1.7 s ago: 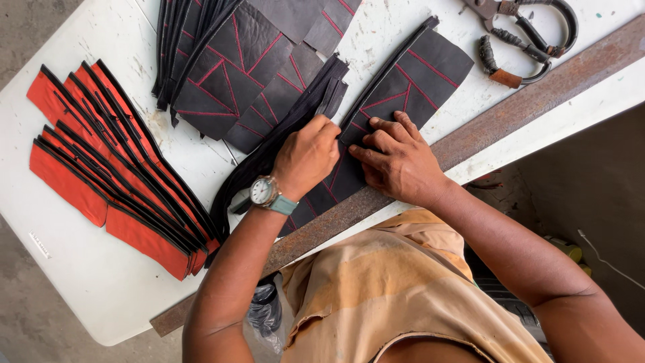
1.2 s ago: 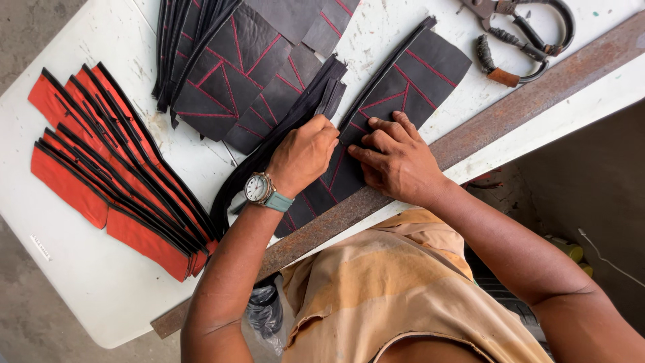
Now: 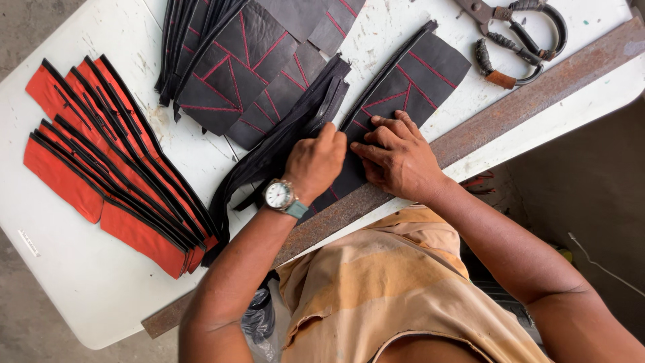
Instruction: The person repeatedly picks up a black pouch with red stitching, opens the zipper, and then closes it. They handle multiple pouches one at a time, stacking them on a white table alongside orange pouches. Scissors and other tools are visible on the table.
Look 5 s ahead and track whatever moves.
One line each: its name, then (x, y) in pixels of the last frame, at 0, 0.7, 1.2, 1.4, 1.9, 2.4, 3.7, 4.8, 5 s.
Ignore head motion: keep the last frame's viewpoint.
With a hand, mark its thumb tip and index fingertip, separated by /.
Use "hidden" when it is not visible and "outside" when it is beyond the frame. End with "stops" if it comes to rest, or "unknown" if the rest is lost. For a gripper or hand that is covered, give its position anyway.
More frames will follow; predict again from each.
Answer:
black leather pouch panel with red stitching: (368, 129) (360, 130) (337, 155) (341, 153) (340, 153) (344, 161) (342, 162) (268, 25) (268, 25)
bunch of black zipper strips: (272, 146) (272, 146) (242, 167) stops
left hand: (342, 141)/(337, 146) (302, 178)/(297, 187) (258, 206)/(234, 191) (261, 204)/(222, 182) (280, 207)/(261, 192) (315, 203)/(321, 184) (334, 151)/(322, 144) (313, 152)/(304, 141) (318, 166)/(313, 152)
right hand: (368, 165)/(354, 146) (365, 165)/(350, 137) (357, 172)/(347, 156) (358, 171)/(345, 152) (343, 153)/(340, 145) (320, 148)/(320, 142) (364, 209)/(387, 210) (359, 197)/(374, 192) (348, 141)/(341, 117)

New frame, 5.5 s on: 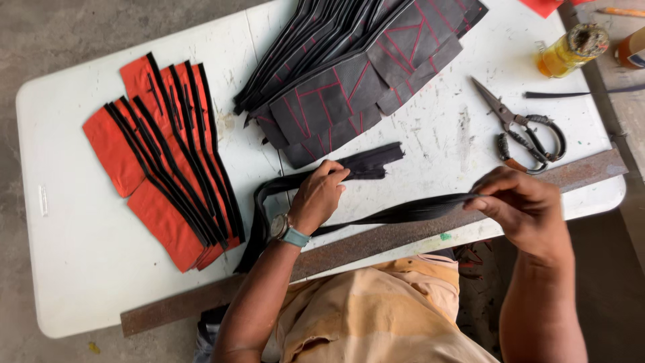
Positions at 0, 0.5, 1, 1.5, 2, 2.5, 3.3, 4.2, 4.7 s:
black pouch panel with orange lining: (136, 190) (136, 190) (136, 190) (136, 190) (136, 190) (136, 190) (136, 190) (124, 192) (103, 219)
black zipper strip: (413, 210) (386, 185) (382, 221) (367, 211) (456, 149) (385, 162) (254, 227) (241, 212) (188, 246)
bunch of black zipper strips: (297, 182) (299, 197) (299, 197) (299, 197) (284, 179) (255, 175) (217, 224) stops
left hand: (345, 183)/(347, 170) (382, 189)/(388, 168) (380, 219)/(378, 215) (358, 218)/(357, 216) (276, 196)/(279, 188) (244, 190)/(244, 183) (256, 243)/(260, 235) (173, 196)/(137, 193) (118, 225)/(110, 222)
right hand: (466, 199)/(466, 194) (398, 192)/(396, 179) (388, 202)/(404, 186) (378, 191)/(392, 181) (595, 126)/(616, 114) (505, 165)/(505, 158) (252, 209)/(252, 205) (200, 189)/(180, 148) (162, 240)/(151, 196)

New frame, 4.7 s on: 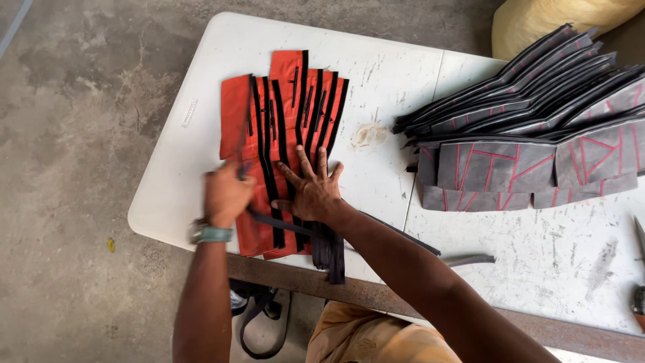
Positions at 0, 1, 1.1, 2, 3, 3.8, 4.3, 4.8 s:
black pouch panel with orange lining: (240, 161) outside outside (536, 332) (530, 331) (587, 346) (573, 349) (559, 328)
black zipper strip: (282, 224) (509, 277) (514, 270) (485, 267) (475, 278) (551, 286) (532, 279) (549, 275)
left hand: (244, 173)/(236, 165) (483, 251)/(492, 206) (481, 231)/(493, 204) (507, 217)/(514, 200) (505, 222)/(509, 212) (609, 210)/(623, 201) (563, 234)/(583, 215) (622, 231)/(590, 227)
right hand: (269, 206)/(278, 162) outside outside (534, 309)/(540, 263) (530, 308)/(538, 263) (548, 317)/(546, 282) (547, 314)/(550, 272) (539, 307)/(540, 268)

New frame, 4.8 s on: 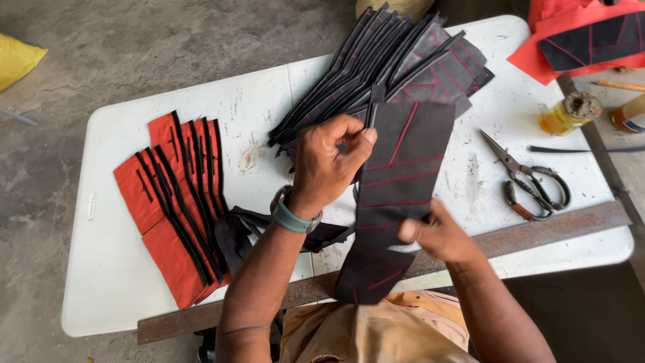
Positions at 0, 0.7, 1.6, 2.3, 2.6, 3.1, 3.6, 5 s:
black pouch panel with orange lining: (388, 222) (425, 228) (416, 225) (406, 211) (416, 216) (416, 213) (409, 208) (418, 202)
black zipper strip: (358, 187) (375, 210) (377, 213) (377, 186) (376, 213) (376, 212) (371, 211) (381, 205)
left hand: (374, 130)/(366, 138) (382, 173)/(393, 142) (380, 194)/(390, 178) (388, 168)/(385, 171) (379, 199)/(389, 179) (381, 207)/(388, 191) (386, 190)/(375, 195) (381, 213)/(380, 205)
right hand: (395, 216)/(392, 187) (427, 189)/(431, 156) (423, 180)/(435, 150) (410, 197)/(412, 168) (418, 195)/(420, 170) (417, 188)/(421, 161) (409, 192)/(415, 168) (414, 182)/(425, 163)

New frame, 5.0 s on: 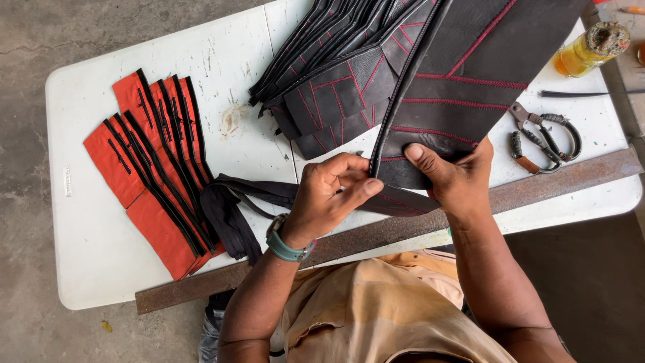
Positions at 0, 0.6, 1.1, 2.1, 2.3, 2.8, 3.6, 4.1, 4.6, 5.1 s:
black pouch panel with orange lining: (413, 171) (399, 182) (398, 191) (425, 171) (430, 170) (426, 162) (414, 146) (414, 145) (410, 149) (407, 140)
black zipper strip: (373, 176) (364, 169) (357, 168) (389, 156) (391, 160) (391, 159) (376, 159) (377, 158) (372, 147) (371, 152)
left hand: (372, 185)/(372, 176) (376, 163)/(351, 176) (367, 84)/(363, 84) (390, 164)/(389, 168) (394, 175)/(390, 179) (386, 178)/(399, 159) (379, 158)/(383, 150) (373, 166)/(380, 157) (380, 157)/(371, 163) (365, 164)/(375, 147)
right hand: (409, 149)/(422, 125) (396, 174)/(402, 142) (389, 187)/(389, 161) (424, 151)/(440, 122) (433, 149)/(446, 115) (415, 171)/(414, 151) (409, 154)/(409, 139) (410, 148)/(413, 135) (405, 154)/(412, 136) (398, 172)/(395, 153)

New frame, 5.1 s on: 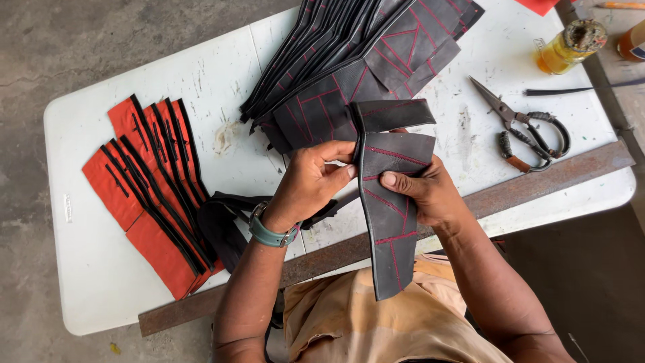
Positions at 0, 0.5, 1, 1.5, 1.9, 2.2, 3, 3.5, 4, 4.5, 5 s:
black pouch panel with orange lining: (395, 141) (394, 141) (406, 129) (400, 129) (403, 125) (408, 123) (416, 117) (410, 116) (392, 114) stops
black zipper strip: (359, 156) (356, 155) (364, 148) (360, 144) (361, 142) (362, 136) (367, 130) (369, 122) (354, 128) stops
left hand: (353, 169)/(363, 150) (356, 163)/(356, 160) (359, 169)/(367, 154) (359, 173)/(364, 156) (355, 177)/(361, 154) (354, 186)/(361, 163) (353, 195)/(358, 184) (351, 187)/(356, 179) (339, 217)/(344, 199) (339, 228)/(341, 209) (342, 238)/(342, 217)
right hand: (388, 175)/(384, 155) (382, 174)/(380, 154) (392, 178)/(389, 154) (390, 175)/(388, 149) (388, 172)/(386, 149) (388, 166)/(391, 145) (389, 158)/(396, 139) (378, 200)/(375, 181) (370, 205)/(367, 185) (368, 201)/(366, 181) (367, 199)/(367, 182)

